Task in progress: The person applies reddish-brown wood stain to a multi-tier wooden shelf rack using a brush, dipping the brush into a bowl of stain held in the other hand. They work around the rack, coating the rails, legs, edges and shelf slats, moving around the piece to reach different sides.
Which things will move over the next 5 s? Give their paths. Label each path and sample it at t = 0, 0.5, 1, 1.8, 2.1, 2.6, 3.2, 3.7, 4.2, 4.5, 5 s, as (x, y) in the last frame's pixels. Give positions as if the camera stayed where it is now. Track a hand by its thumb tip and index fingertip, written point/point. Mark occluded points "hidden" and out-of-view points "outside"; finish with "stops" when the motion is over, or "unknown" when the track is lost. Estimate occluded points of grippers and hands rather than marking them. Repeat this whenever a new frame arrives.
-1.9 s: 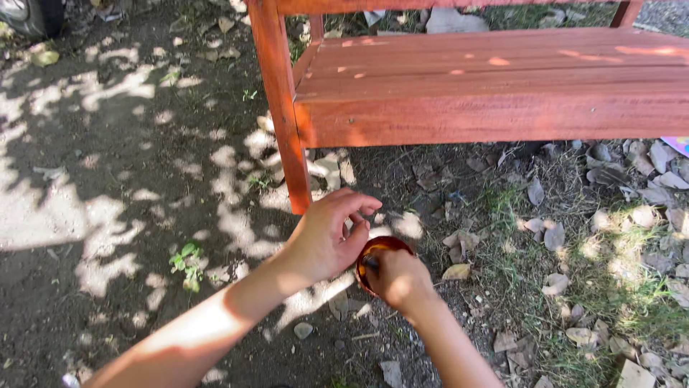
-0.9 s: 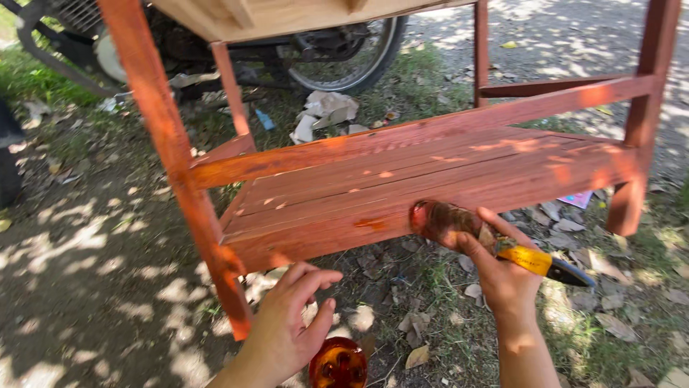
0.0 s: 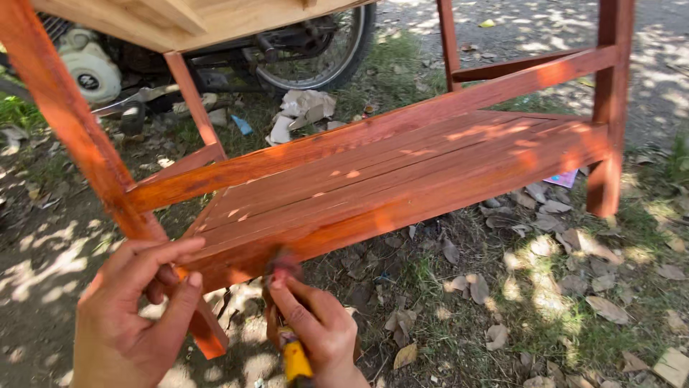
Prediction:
paintbrush with yellow and black handle: (286, 323) (314, 299) (237, 329) (320, 285) (320, 284) (411, 283) (234, 351) (500, 235) (598, 173) (425, 265) (633, 177)
left hand: (198, 279)/(197, 245) (201, 293)/(201, 262) (114, 316)/(106, 281) (158, 317)/(158, 286) (146, 324)/(145, 292) (190, 310)/(185, 276) (140, 304)/(129, 270) (314, 273)/(319, 243) (378, 250)/(390, 218) (402, 223)/(411, 194) (421, 232)/(430, 202)
right hand: (281, 307)/(280, 286) (301, 253)/(313, 237) (202, 314)/(200, 289) (294, 273)/(298, 252) (291, 278)/(301, 250) (386, 265)/(399, 248) (220, 324)/(211, 307) (468, 225)/(488, 204) (595, 157)/(607, 137) (416, 234)/(424, 215) (633, 152)/(652, 141)

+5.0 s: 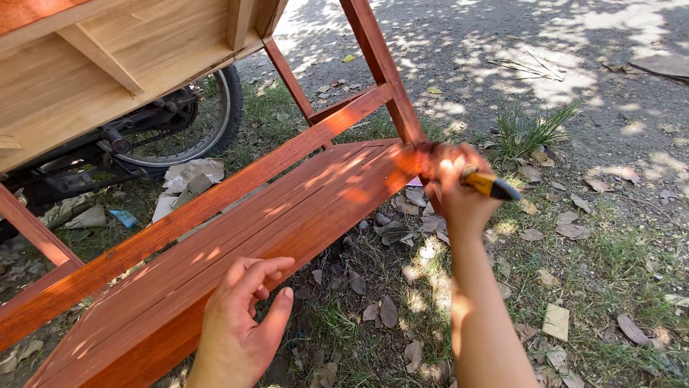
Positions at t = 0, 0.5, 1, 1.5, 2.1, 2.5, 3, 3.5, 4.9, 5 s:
paintbrush with yellow and black handle: (461, 175) (364, 254) outside (419, 230) (357, 246) outside outside outside outside outside
left hand: (288, 294)/(288, 261) (229, 320)/(230, 284) outside/(134, 357) (276, 341)/(276, 310) outside/(143, 370) outside outside outside outside outside
right hand: (453, 155)/(461, 143) (350, 236)/(360, 219) outside/(167, 380) (394, 207)/(392, 195) (342, 230)/(350, 214) outside/(121, 380) outside outside outside/(211, 383) (200, 372)/(203, 376)

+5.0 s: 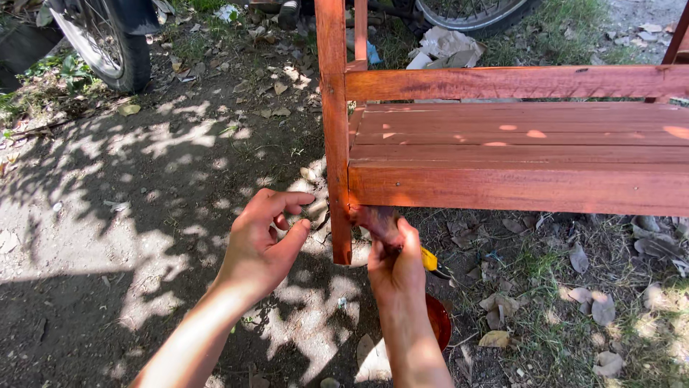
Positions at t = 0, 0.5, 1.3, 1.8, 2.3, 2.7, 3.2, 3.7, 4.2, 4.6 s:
paintbrush with yellow and black handle: (407, 247) (408, 249) (410, 280) (431, 263) (389, 246) (385, 313) (394, 105) (376, 293) (395, 78) outside
left hand: (304, 226)/(309, 203) (318, 226)/(324, 201) (313, 227)/(320, 201) (311, 223)/(315, 197) (285, 205)/(285, 179) (290, 202)/(289, 176) (284, 176)/(279, 145) (289, 183)/(287, 152) (293, 135)/(287, 102) (285, 73)/(276, 34)
right hand: (405, 219)/(400, 222) (406, 219)/(402, 220) (394, 267)/(402, 255) (406, 255)/(419, 231) (364, 237)/(370, 205) (366, 303)/(355, 283) (352, 88)/(355, 36) (368, 292)/(338, 270) (376, 96)/(353, 69) outside

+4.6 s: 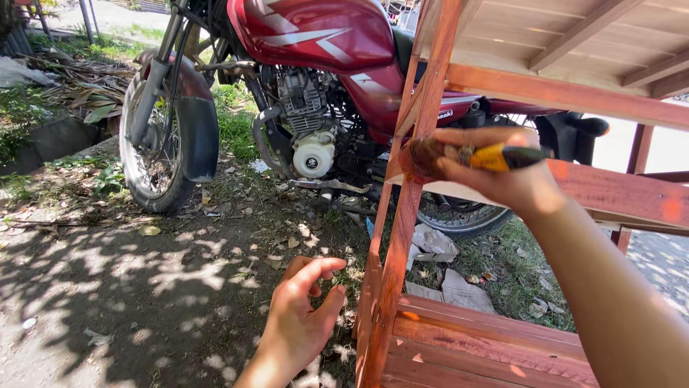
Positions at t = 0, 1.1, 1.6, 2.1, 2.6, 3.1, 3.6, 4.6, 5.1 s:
paintbrush with yellow and black handle: (468, 157) outside outside outside outside outside outside outside outside
left hand: (341, 291)/(342, 263) (333, 357)/(335, 327) outside outside outside outside outside outside outside
right hand: (437, 165)/(434, 140) outside outside outside outside outside outside outside outside

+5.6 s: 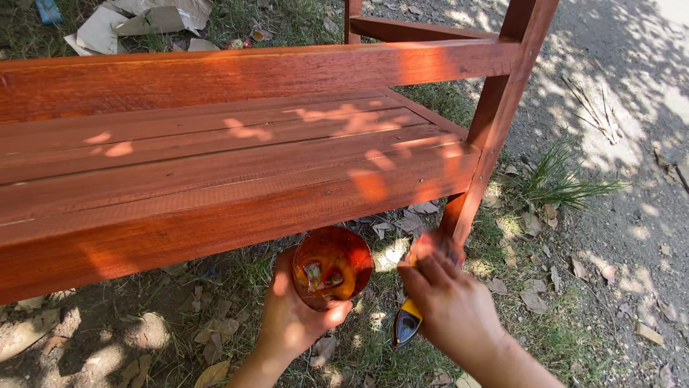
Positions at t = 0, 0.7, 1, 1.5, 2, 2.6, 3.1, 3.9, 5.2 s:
paintbrush with yellow and black handle: (422, 289) (469, 296) (468, 279) (455, 283) (482, 275) (480, 273) (435, 189) (462, 166) (546, 96)
small red-stained plastic bowl: (332, 267) (366, 271) (369, 270) (361, 263) (378, 274) (358, 278) (375, 275) (367, 271) (422, 256)
left hand: (347, 304)/(323, 255) (381, 314)/(342, 251) (383, 312)/(342, 250) (377, 304)/(336, 245) (400, 313)/(357, 252) (369, 280)/(362, 233) (378, 265)/(376, 227) (370, 257)/(374, 228) (426, 306)/(387, 237)
right hand: (420, 293)/(406, 268) (450, 269)/(449, 254) (453, 260)/(453, 244) (439, 275)/(438, 252) (461, 244)/(470, 229) (450, 250)/(464, 237) (441, 192)/(431, 160) (453, 166)/(435, 138) (493, 117)/(491, 100)

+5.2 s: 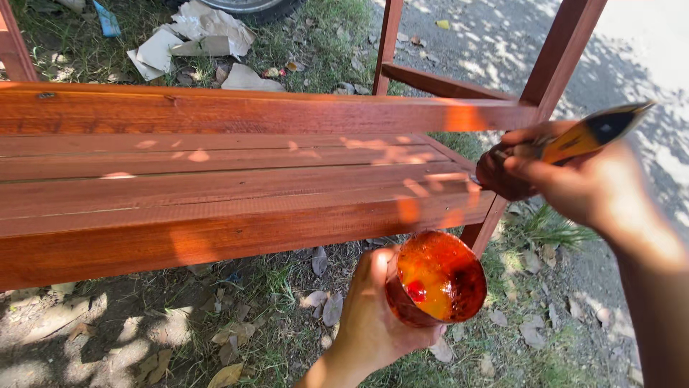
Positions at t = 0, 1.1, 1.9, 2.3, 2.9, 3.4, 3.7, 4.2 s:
paintbrush with yellow and black handle: (554, 149) (477, 201) (486, 200) (528, 176) (378, 232) (369, 256) (442, 240) (333, 270)
small red-stained plastic bowl: (436, 279) (423, 286) (412, 291) (417, 309) outside outside (89, 383) (144, 305)
left hand: (438, 326)/(406, 258) (427, 332)/(398, 264) (440, 327)/(406, 253) (426, 360)/(390, 271) outside/(173, 335) outside/(102, 346) outside (220, 376)/(74, 228)
right hand: (508, 161)/(506, 147) (480, 199)/(459, 175) (493, 196)/(464, 172) (492, 195)/(488, 162) (367, 251)/(351, 216) (358, 283)/(347, 244) (411, 230)/(417, 213) (310, 250)/(324, 232)

